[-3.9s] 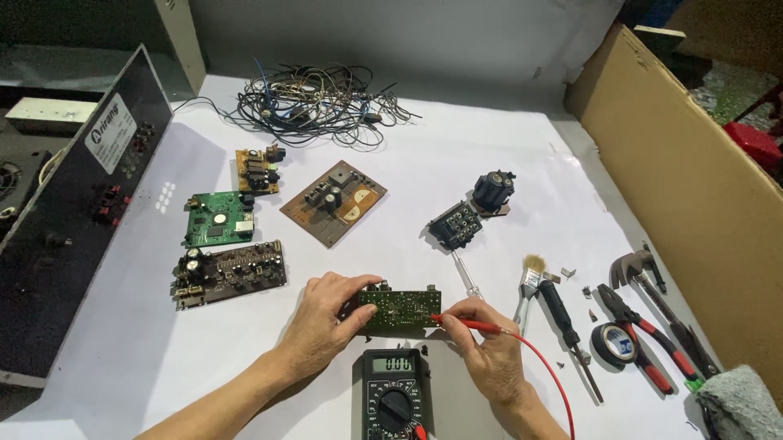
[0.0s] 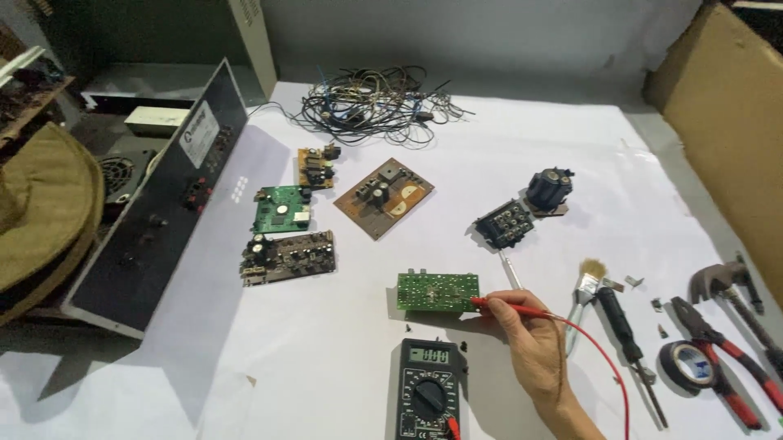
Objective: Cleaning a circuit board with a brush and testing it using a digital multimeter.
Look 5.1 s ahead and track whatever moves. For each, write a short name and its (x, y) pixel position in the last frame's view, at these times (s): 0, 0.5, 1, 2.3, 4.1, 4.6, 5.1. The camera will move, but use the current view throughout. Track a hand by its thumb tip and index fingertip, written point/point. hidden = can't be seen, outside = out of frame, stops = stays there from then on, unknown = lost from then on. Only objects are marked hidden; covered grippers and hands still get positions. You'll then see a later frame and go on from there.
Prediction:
right hand: (494, 302)/(486, 300) (495, 302)/(487, 302) (499, 295)/(498, 295) (504, 296)/(503, 300) (499, 302)/(490, 300) (499, 302)/(491, 301) (505, 302)/(498, 296)

